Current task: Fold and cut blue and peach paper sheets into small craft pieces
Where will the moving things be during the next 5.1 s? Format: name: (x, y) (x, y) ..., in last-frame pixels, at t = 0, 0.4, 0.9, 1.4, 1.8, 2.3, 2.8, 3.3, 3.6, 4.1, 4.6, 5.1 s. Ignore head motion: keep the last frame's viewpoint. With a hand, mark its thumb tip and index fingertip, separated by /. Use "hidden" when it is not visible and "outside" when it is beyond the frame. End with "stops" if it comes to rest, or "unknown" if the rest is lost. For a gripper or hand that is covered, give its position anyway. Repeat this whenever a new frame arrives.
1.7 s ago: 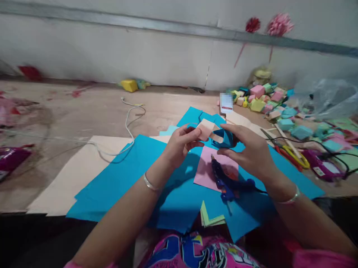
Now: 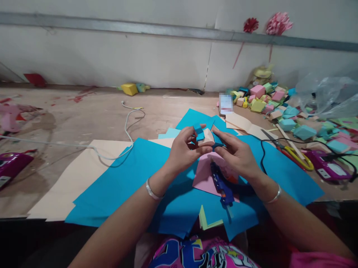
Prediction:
small blue and peach paper craft piece: (206, 137) (205, 138) (206, 139) (208, 140) (211, 142) (212, 141) (211, 143) (212, 142) (209, 144) (211, 140) (208, 137) (210, 140)
left hand: (215, 149)/(208, 132) (215, 149)/(205, 142) (212, 148)/(204, 140) (213, 151)/(207, 141) (214, 158)/(209, 145) (213, 148)/(209, 137) (219, 153)/(213, 145) (211, 151)/(212, 137) (214, 154)/(214, 134) (213, 149)/(208, 131) (211, 147)/(200, 132) (211, 150)/(204, 134)
right hand: (216, 149)/(212, 129) (214, 149)/(212, 130) (215, 148)/(214, 131) (215, 148)/(215, 133) (219, 142)/(214, 134) (219, 143)/(216, 141) (219, 147)/(218, 147) (215, 148)/(216, 144) (215, 153)/(220, 144) (215, 151)/(220, 137) (221, 145)/(219, 134) (221, 146)/(219, 144)

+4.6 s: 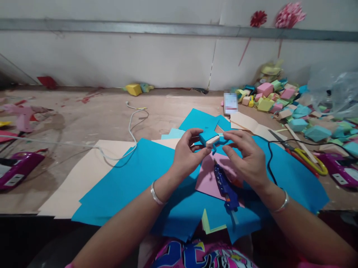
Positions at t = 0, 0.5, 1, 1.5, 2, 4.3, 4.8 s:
left hand: (214, 149)/(203, 133) (214, 152)/(207, 135) (215, 154)/(210, 135) (210, 148)/(204, 130) (204, 145)/(205, 123) (206, 146)/(202, 128) (205, 146)/(201, 126)
right hand: (225, 147)/(223, 135) (225, 148)/(222, 145) (225, 150)/(226, 155) (219, 150)/(218, 141) (265, 142)/(268, 154) unknown

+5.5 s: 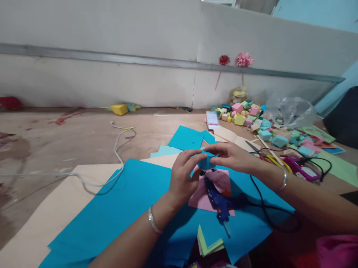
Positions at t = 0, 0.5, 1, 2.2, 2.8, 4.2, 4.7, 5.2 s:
small blue and peach paper craft piece: (206, 160) (203, 153) (202, 160) (194, 110) (198, 108) stops
dark blue glue gun: (222, 202) (222, 202) (222, 202) (222, 202) (223, 201) (345, 152) (260, 131) (254, 138)
pink paper square: (209, 191) (209, 191) (209, 191) (209, 191) (209, 191) (328, 135) (251, 123) (249, 132)
left hand: (200, 165)/(207, 156) (197, 161)/(198, 152) (198, 164)/(198, 161) (193, 164)/(199, 160) (192, 159)/(195, 153) (196, 163)/(200, 160) (194, 163)/(198, 161) (202, 167)/(205, 165)
right hand: (211, 161)/(203, 149) (202, 161)/(200, 150) (201, 164)/(198, 163) (203, 113)/(204, 115) (252, 204)/(241, 195) (356, 163)/(351, 152) (273, 138)/(270, 133) (268, 145)/(264, 143)

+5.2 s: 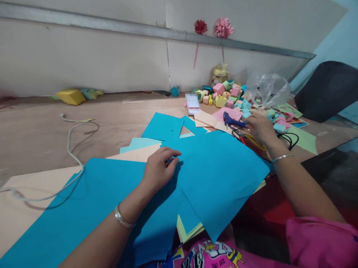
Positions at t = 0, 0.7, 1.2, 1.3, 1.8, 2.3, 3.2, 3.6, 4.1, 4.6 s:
red and yellow handled scissors: (250, 139) (249, 149) (247, 160) (246, 159) stops
small blue paper square: (163, 127) (163, 127) (163, 127) (163, 127) (163, 127) (163, 127) (163, 127) (160, 127) (161, 126) (163, 119)
large blue paper sheet: (99, 207) (99, 207) (99, 207) (99, 207) (99, 207) (99, 207) (143, 213) (135, 217) (136, 223) (136, 223)
left hand: (179, 158)/(183, 156) (201, 211)/(211, 188) (199, 213)/(209, 191) (198, 212)/(208, 191) (202, 202)/(207, 189) (141, 202)/(148, 172) (162, 157)/(160, 142) (140, 142)/(136, 132) (140, 144)/(136, 134) (138, 141)/(138, 135)

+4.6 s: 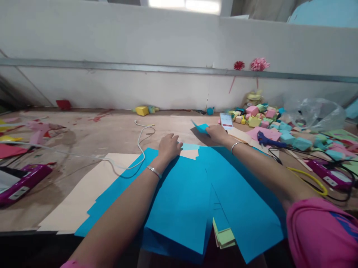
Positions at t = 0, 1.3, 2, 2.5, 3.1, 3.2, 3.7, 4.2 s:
small blue paper square: (201, 129) (199, 149) (197, 139) (189, 127) (201, 152) (202, 146) (205, 146) (201, 146)
left hand: (182, 143)/(181, 138) (187, 149)/(191, 142) (186, 139)/(184, 135) (184, 133)/(181, 133) (188, 137)/(186, 137) (187, 136)/(186, 138) (191, 149)/(191, 149) unknown
right hand: (207, 138)/(208, 133) (220, 147)/(212, 138) (209, 145)/(208, 151) (213, 167)/(208, 161) (214, 151)/(217, 152) (214, 147)/(218, 149) (219, 139)/(221, 140) (221, 144)/(219, 141)

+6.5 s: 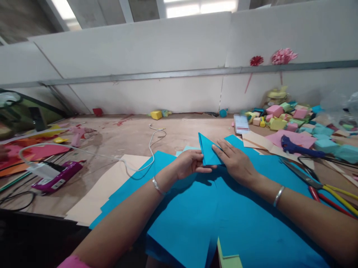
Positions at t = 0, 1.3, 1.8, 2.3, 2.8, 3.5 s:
small blue paper square: (211, 152) (209, 153) (209, 153) (208, 153) (220, 168) (227, 176)
left hand: (207, 156)/(208, 157) (208, 161)/(201, 159) (209, 164)/(202, 160) (208, 163)/(211, 158) (210, 167)/(214, 166) (217, 173)/(210, 172)
right hand: (222, 157)/(213, 147) (219, 159)/(211, 149) (220, 161)/(211, 150) (221, 162)/(211, 149) (218, 154)/(218, 156) (227, 143)/(230, 149)

